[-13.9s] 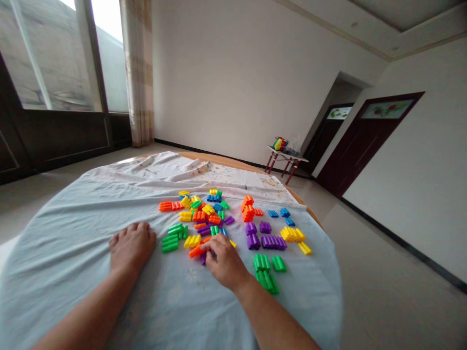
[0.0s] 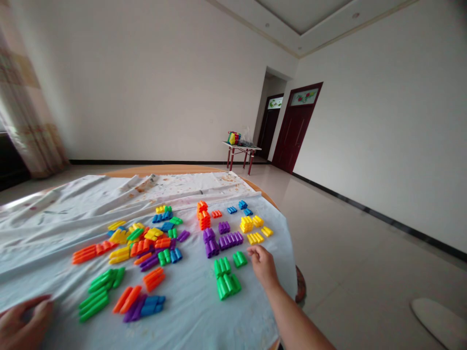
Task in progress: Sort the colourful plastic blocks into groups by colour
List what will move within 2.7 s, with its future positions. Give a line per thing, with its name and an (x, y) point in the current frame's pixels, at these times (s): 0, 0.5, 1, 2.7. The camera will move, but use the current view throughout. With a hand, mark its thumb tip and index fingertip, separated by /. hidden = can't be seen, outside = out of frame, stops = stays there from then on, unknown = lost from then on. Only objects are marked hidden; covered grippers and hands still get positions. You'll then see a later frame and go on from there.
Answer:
right hand: (256, 255)/(247, 251) (255, 255)/(248, 252) (219, 250)/(214, 237) (221, 233)/(213, 229)

